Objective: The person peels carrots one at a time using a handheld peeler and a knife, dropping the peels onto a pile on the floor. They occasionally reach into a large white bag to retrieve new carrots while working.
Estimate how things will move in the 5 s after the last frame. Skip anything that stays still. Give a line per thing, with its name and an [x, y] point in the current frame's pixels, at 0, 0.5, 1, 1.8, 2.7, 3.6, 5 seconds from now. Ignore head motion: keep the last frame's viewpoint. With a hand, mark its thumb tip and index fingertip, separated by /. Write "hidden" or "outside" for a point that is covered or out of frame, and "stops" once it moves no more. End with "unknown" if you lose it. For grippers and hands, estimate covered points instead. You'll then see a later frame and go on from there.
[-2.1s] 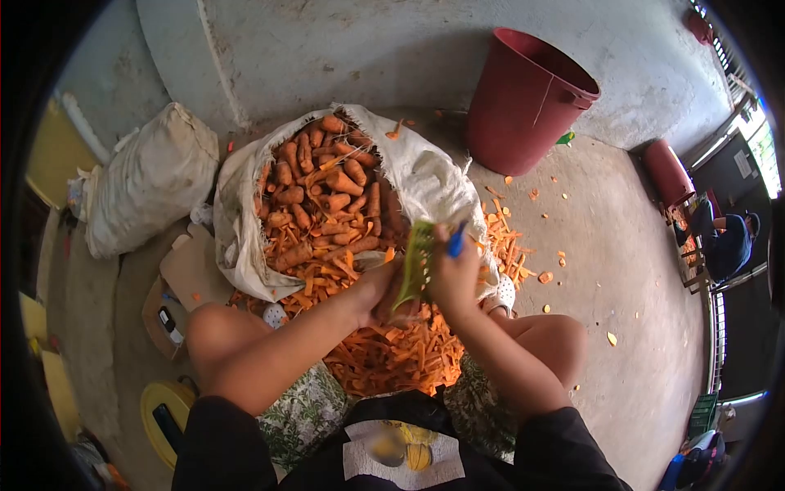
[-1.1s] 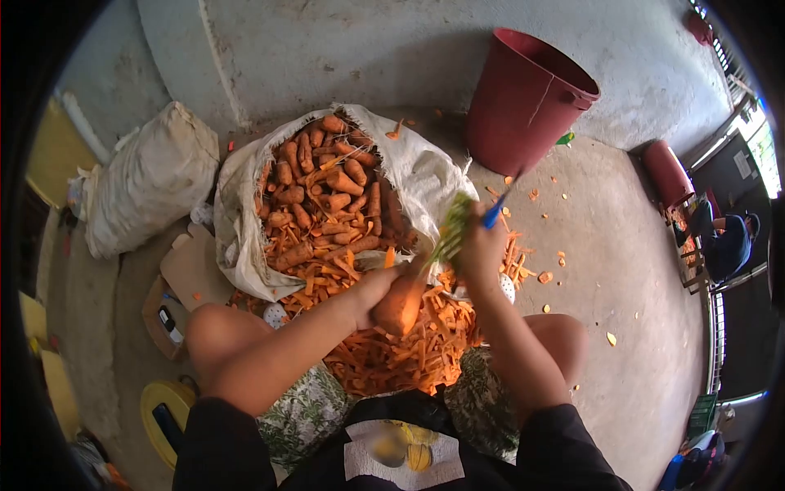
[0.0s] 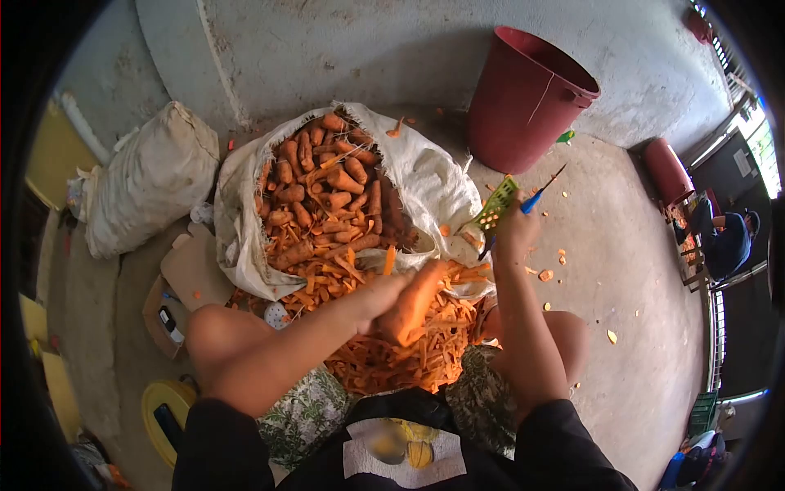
green grater-style peeler: [494, 209] [417, 264] [414, 255] [415, 255] [483, 216] [413, 261] [439, 238]
blue-handled knife: [540, 193] [453, 227] [453, 222] [453, 217] [523, 196] [453, 226] [469, 217]
left hand: [416, 274]/[425, 296] [408, 264]/[428, 278] [403, 261]/[422, 275] [408, 265]/[426, 276] [419, 278]/[434, 299] [405, 265]/[424, 278] [419, 278]/[433, 295]
right hand: [516, 190]/[505, 204] [438, 229]/[436, 238] [436, 221]/[433, 229] [444, 219]/[443, 229] [500, 201]/[495, 209] [440, 225]/[436, 238] [455, 218]/[451, 224]

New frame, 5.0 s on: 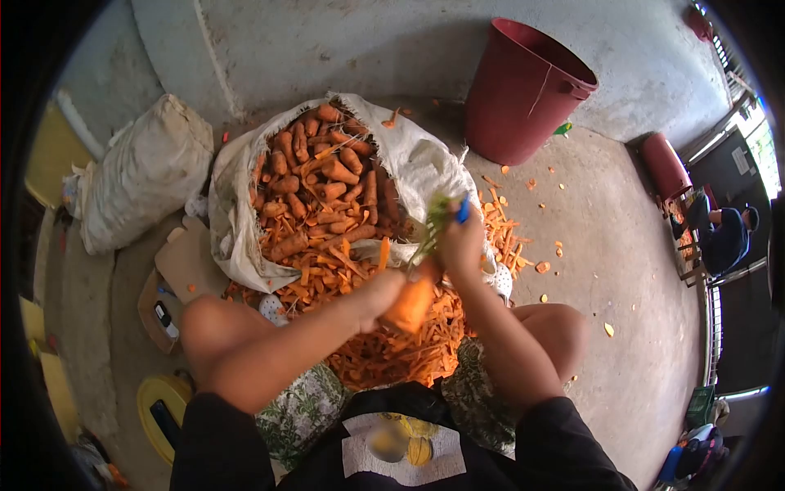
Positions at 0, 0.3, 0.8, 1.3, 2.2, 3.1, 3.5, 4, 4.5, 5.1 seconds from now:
thick orange carrot: [412, 300] [407, 285] [376, 240] [375, 247] [374, 241] [378, 252] [373, 227] [376, 229] [384, 237] [380, 241]
green grater-style peeler: [434, 226] [475, 211] [425, 279] [422, 282] [419, 284] [415, 286] [404, 283] [407, 282] [417, 277] [435, 251]
blue-handled knife: [465, 205] [511, 191] [411, 239] [408, 236] [404, 236] [412, 226] [395, 243] [398, 240] [411, 236] [453, 209]
left hand: [414, 267]/[429, 284] [414, 260]/[424, 266] [392, 269]/[379, 244] [392, 270]/[383, 243] [394, 255]/[390, 232] [380, 285]/[382, 246] [370, 250]/[358, 227] [370, 251]/[359, 229] [376, 258]/[369, 232] [378, 261]/[376, 233]
right hand: [450, 206]/[447, 212] [492, 196]/[487, 205] [419, 255]/[423, 250] [410, 252]/[416, 251] [409, 260]/[415, 262] [406, 252]/[404, 240] [407, 262]/[409, 249] [411, 258]/[414, 249] [417, 252]/[419, 251] [436, 229]/[434, 240]

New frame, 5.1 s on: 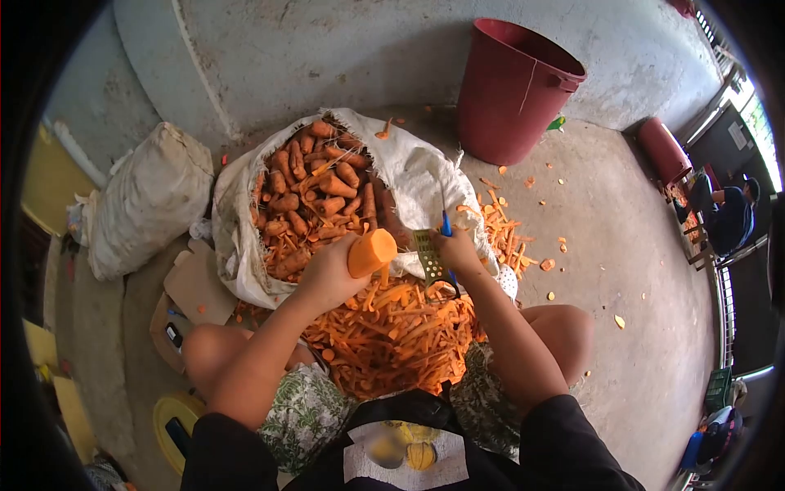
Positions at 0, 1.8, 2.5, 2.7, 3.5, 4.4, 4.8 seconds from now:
thick orange carrot: [372, 252] [537, 49] hidden hidden hidden hidden hidden
long tapered carrot: hidden [344, 248] [344, 248] [344, 248] [351, 230] [400, 270] [387, 268]
green grater-style peeler: [430, 258] [540, 85] [492, 235] [483, 232] [504, 225] [473, 231] [448, 229]
blue-handled knife: [445, 215] [543, 72] [497, 198] [476, 198] [498, 197] [487, 190] [491, 185]
left hand: [371, 271]/[367, 244] [341, 307]/[334, 287] [342, 290]/[333, 286] [322, 292]/[313, 292] [341, 232]/[334, 228] [389, 253]/[402, 259] [385, 257]/[395, 259]
right hand: [430, 236]/[429, 246] [555, 49]/[547, 52] [488, 210]/[493, 217] [475, 206]/[481, 206] [498, 207]/[501, 204] [476, 205]/[481, 210] [462, 198]/[454, 201]

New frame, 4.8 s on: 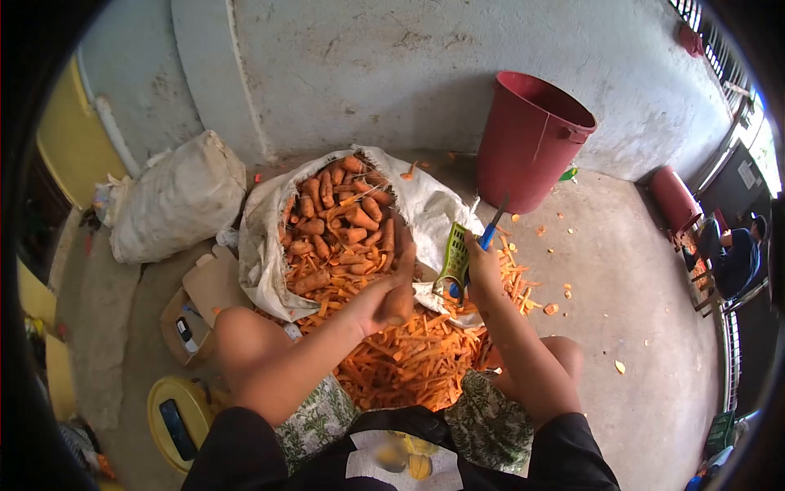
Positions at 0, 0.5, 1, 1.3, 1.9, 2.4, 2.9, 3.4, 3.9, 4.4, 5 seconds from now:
long tapered carrot: [401, 285] [407, 286] [408, 309] [409, 311] [410, 296] [399, 301] [407, 319] [406, 302] [403, 316] [433, 326] [407, 323]
green grater-style peeler: [455, 259] [447, 261] [415, 276] [422, 274] [494, 240] [423, 264] [415, 280] [491, 246] [411, 281] [491, 250] [412, 288]
blue-handled knife: [493, 225] [484, 233] [453, 241] [454, 243] [528, 230] [466, 235] [448, 250] [525, 233] [449, 249] [520, 236] [446, 253]
left hand: [400, 275]/[408, 279] [413, 281]/[419, 286] [404, 277]/[418, 281] [408, 286]/[417, 295] [410, 300]/[413, 299] [397, 284]/[409, 292] [405, 290]/[421, 297] [408, 295]/[415, 306] [401, 282]/[420, 287] [428, 309]/[437, 319] [406, 289]/[423, 295]
right hand: [468, 233]/[462, 236] [459, 239]/[451, 242] [429, 247]/[424, 260] [442, 249]/[441, 261] [515, 228]/[508, 239] [440, 240]/[434, 255] [433, 253]/[432, 267] [509, 233]/[503, 246] [427, 253]/[427, 269] [509, 237]/[506, 248] [426, 256]/[426, 273]

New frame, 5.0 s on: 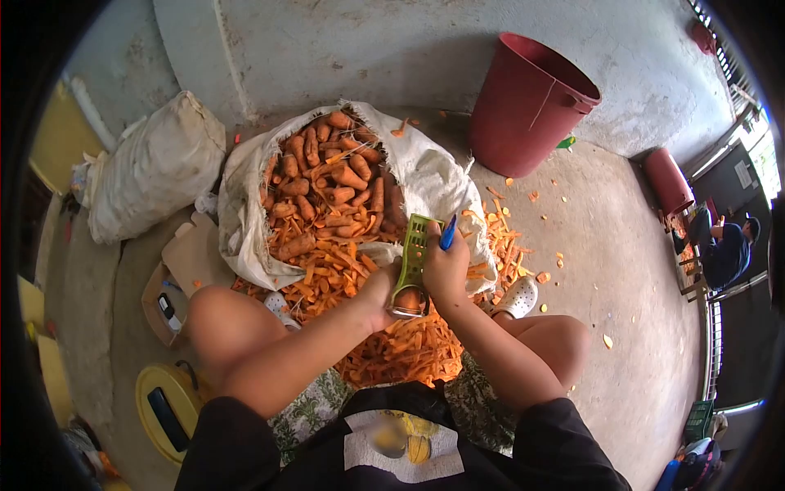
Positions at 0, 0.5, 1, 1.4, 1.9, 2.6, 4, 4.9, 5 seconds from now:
long tapered carrot: [408, 298] [432, 294] [402, 296] [422, 305] [400, 278] [411, 287] [391, 293] [398, 287] [396, 295]
green grater-style peeler: [413, 258] [501, 207] [411, 252] [467, 218] [422, 236] [502, 205] [401, 249] [415, 236] [402, 251]
blue-handled knife: [454, 220] [539, 200] [458, 215] [502, 204] [469, 206] [542, 198] [442, 213] [463, 201] [444, 213]
left hand: [406, 260]/[425, 266] [427, 273]/[437, 295] [401, 255]/[420, 263] [419, 280]/[433, 302] [395, 254]/[412, 269] [412, 272]/[425, 290] [387, 253]/[406, 260] [398, 253]/[415, 272] [401, 255]/[418, 268]
right hand: [431, 223]/[430, 241] [524, 195]/[516, 207] [433, 218]/[430, 235] [491, 200]/[481, 213] [443, 206]/[437, 226] [523, 194]/[513, 204] [419, 216]/[418, 231] [437, 202]/[427, 218] [420, 218]/[418, 232]

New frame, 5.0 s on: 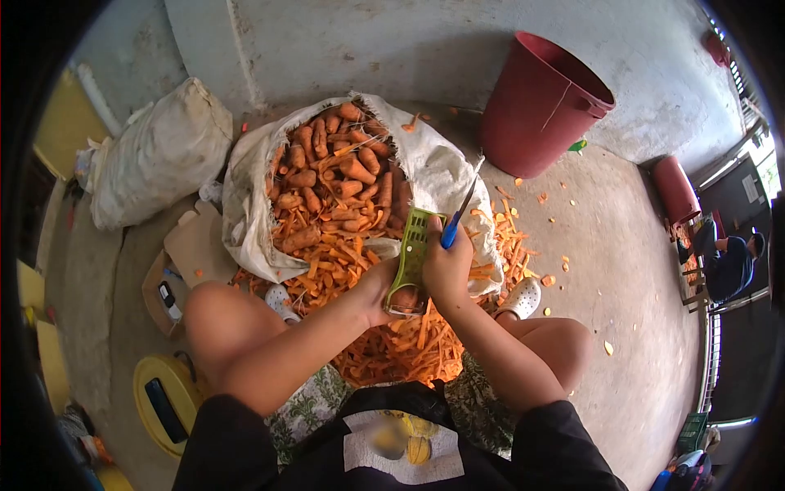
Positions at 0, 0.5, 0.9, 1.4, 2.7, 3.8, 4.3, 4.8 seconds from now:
long tapered carrot: [404, 297] [432, 301] [403, 297] [432, 295] [411, 257] [403, 252] [421, 267] [406, 260]
green grater-style peeler: [412, 252] [511, 210] [416, 253] [506, 215] [469, 243] [428, 299] [448, 274] [445, 305]
blue-handled knife: [457, 215] [549, 202] [462, 220] [544, 204] [487, 207] [445, 238] [474, 217] [429, 270]
left hand: [411, 256]/[427, 270] [435, 286]/[435, 308] [405, 253]/[426, 263] [431, 273]/[442, 292] [426, 266]/[422, 267] [416, 248]/[416, 213] [410, 300]/[406, 279] [412, 283]/[412, 257]
right hand: [432, 219]/[430, 233] [534, 197]/[531, 208] [438, 219]/[435, 235] [530, 200]/[525, 211] [473, 208]/[470, 216] [417, 260]/[407, 265] [451, 234]/[443, 239] [445, 282]/[445, 272]

